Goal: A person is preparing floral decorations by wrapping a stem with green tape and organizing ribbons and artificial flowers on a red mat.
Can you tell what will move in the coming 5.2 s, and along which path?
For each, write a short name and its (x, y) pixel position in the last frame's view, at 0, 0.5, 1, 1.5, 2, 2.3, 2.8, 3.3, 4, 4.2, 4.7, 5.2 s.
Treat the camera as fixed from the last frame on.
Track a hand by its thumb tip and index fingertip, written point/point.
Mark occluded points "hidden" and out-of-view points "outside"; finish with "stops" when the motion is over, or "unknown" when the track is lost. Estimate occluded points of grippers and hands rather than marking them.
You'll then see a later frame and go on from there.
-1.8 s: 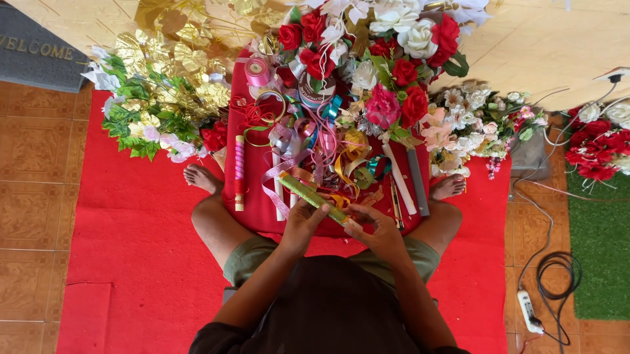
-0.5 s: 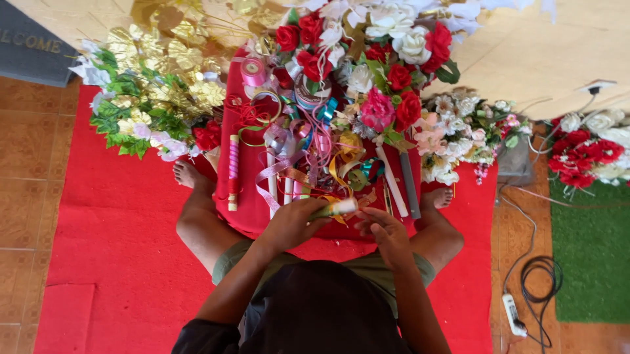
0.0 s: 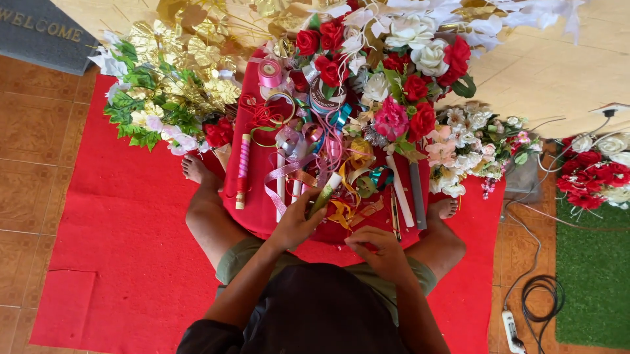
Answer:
green ribbon-wrapped stick: (321, 200) (340, 223) (330, 231) (327, 233) (322, 233) (322, 231) (322, 230) (322, 230) (315, 231) (310, 231) (318, 227) (308, 230)
thin red string: hidden hidden hidden hidden hidden hidden (372, 227) (373, 228) (365, 228) (361, 226) (340, 232) hidden
left hand: (324, 214)/(322, 193) (340, 244)/(347, 203) (349, 238)/(351, 220) (347, 235)/(349, 221) (345, 235)/(346, 219) (346, 234)/(346, 221) (345, 233)/(347, 219) (345, 235)/(347, 220) (339, 235)/(339, 220) (335, 235)/(335, 220) stops
right hand: (348, 245)/(345, 240) (351, 234)/(347, 231) (357, 231)/(356, 226) (363, 227)/(362, 222) (368, 229)/(365, 224) (369, 229)/(368, 225) (371, 228)/(372, 226) (373, 229)/(372, 226) (368, 233)/(370, 229) (364, 229)/(367, 222) (327, 246)/(335, 216) (332, 238)/(340, 217)

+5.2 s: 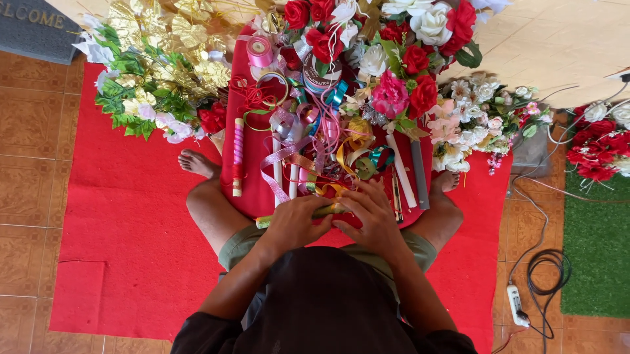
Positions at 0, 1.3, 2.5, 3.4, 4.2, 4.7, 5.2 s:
green ribbon-wrapped stick: (307, 214) (312, 205) (339, 176) (322, 229) (304, 232) (324, 198) (346, 148)
thin red string: hidden hidden (355, 201) (354, 213) (343, 212) (358, 207) (367, 180)
left hand: (333, 216)/(332, 202) (330, 217)/(328, 211) (342, 210)/(344, 197) (346, 161)/(350, 161) (354, 153)/(358, 151) (350, 183)/(348, 185) (348, 221)/(344, 221)
right hand: (331, 222)/(339, 200) (335, 220)/(334, 205) (362, 200)/(363, 190) (364, 236)/(355, 232) (340, 237)/(337, 238) (362, 219)/(356, 201) (377, 174)/(375, 166)

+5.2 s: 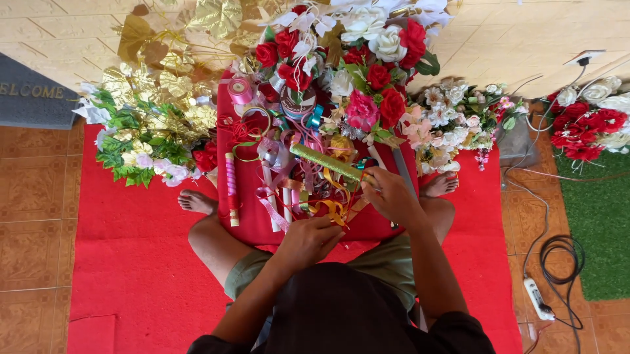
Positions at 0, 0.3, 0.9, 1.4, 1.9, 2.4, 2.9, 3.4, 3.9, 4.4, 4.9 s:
green ribbon-wrapped stick: (332, 165) (314, 188) (306, 217) (304, 216) (326, 191) (339, 200) (343, 193) (334, 184) (325, 187) (321, 198) (317, 197)
thin red string: (354, 192) (340, 202) (334, 212) (340, 218) (315, 197) (303, 196) (380, 205) (369, 198) (352, 199) hidden hidden
left hand: (342, 233)/(339, 234) (344, 224)/(339, 229) (332, 187)/(336, 187) (332, 201)/(336, 207) (332, 221)/(336, 208) (274, 189)/(300, 202) (292, 181)/(279, 177) (360, 215)/(361, 217) (349, 216)/(348, 217) (346, 198)/(355, 197) (344, 196)/(355, 196)
right hand: (364, 185)/(361, 177) (345, 204)/(342, 190) (340, 232)/(337, 216) (346, 234)/(346, 214) (362, 215)/(362, 196) (374, 219)/(371, 200) (379, 214)/(377, 198) (369, 207)/(369, 190) (351, 207)/(351, 192) (347, 216)/(350, 203) (345, 219)/(350, 203)

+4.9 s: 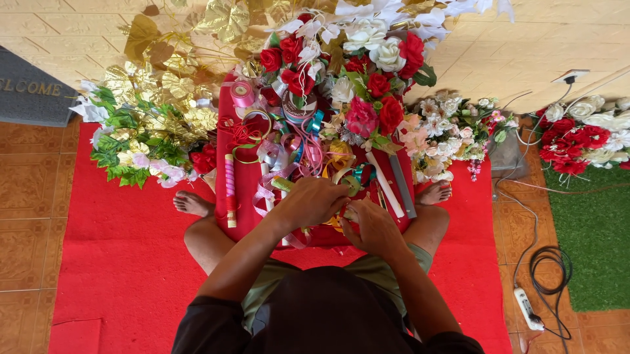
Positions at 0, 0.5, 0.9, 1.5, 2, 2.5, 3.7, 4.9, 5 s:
green ribbon-wrapped stick: (315, 199) (315, 198) (329, 200) (332, 210) (323, 219) (312, 210) (305, 203) (299, 220) (299, 214)
thin red string: hidden hidden (351, 212) (364, 220) (349, 216) (339, 213) (335, 205) (326, 212) (326, 207)
left hand: (342, 197)/(353, 198) (343, 198)/(348, 200) (313, 185)/(314, 179) (303, 175)/(313, 149) (346, 228)/(358, 222) (331, 212)/(340, 204) (325, 202)/(326, 194) (319, 221)/(319, 208) (319, 215)/(317, 202)
right hand: (342, 221)/(347, 205) (339, 221)/(345, 208) (350, 223)/(357, 207) (359, 233)/(368, 215) (351, 238)/(360, 220) (338, 226)/(338, 205) (344, 223)/(342, 218) (332, 221)/(336, 233) (332, 220)/(336, 232)

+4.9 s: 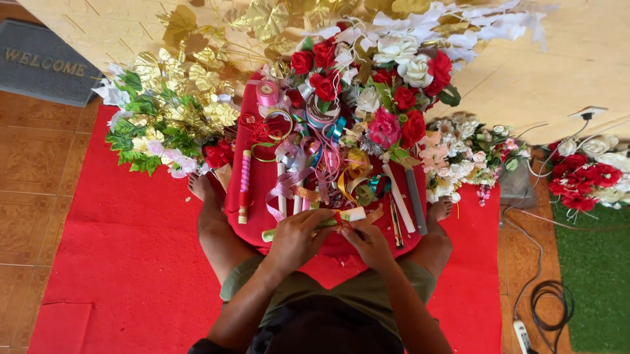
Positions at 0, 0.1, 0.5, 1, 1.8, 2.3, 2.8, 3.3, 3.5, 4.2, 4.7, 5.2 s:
green ribbon-wrapped stick: (314, 225) (314, 219) (322, 219) (325, 238) (319, 224) (318, 226) (319, 251) (303, 221) (307, 222) (318, 243) (308, 223) (314, 237)
thin red string: (339, 221) (340, 216) (349, 218) (359, 237) (343, 219) (348, 223) (350, 248) (328, 213) (333, 216) (349, 240) (333, 217) (345, 232)
left hand: (334, 229)/(335, 215) (335, 222)/(334, 209) (342, 219)/(344, 211) (343, 242)/(350, 236) (339, 225)/(340, 212) (338, 225)/(342, 218) (340, 257)/(347, 249) (323, 223)/(321, 209) (327, 222)/(325, 210) (337, 251)/(343, 241) (327, 225)/(327, 213) (334, 241)/(338, 233)
right hand: (344, 231)/(346, 243) (345, 229)/(347, 242) (355, 232)/(358, 247) (370, 226)/(365, 230) (355, 233)/(349, 237) (360, 236)/(355, 240) (354, 215)/(350, 221) (341, 228)/(336, 234) (345, 234)/(338, 239) (353, 213)/(351, 221) (344, 231)/(338, 236) (355, 220)/(352, 228)

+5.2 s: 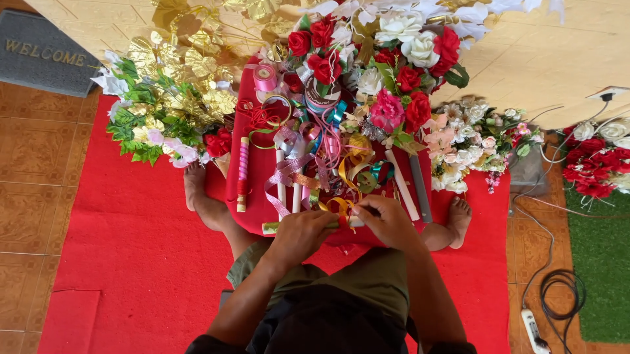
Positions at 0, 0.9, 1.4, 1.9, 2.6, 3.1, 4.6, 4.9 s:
green ribbon-wrapped stick: (313, 225) (314, 217) (318, 235) (314, 222) (314, 227) (321, 239) (300, 229) (302, 230)
thin red string: (345, 220) (341, 209) (349, 230) (337, 212) (344, 220) (354, 239) (333, 222) (336, 225)
left hand: (333, 230)/(338, 221) (334, 217)/(334, 206) (338, 239)/(341, 231) (334, 225)/(332, 210) (335, 228)/(343, 212) (347, 252)/(353, 234) (335, 231)/(333, 216) (338, 233)/(337, 217)
right hand: (354, 207)/(352, 216) (354, 223)/(348, 225) (358, 214)/(356, 218) (356, 215)/(349, 218) (351, 233)/(349, 229) (357, 235)/(357, 233) (344, 226)/(341, 223) (348, 224)/(347, 222)

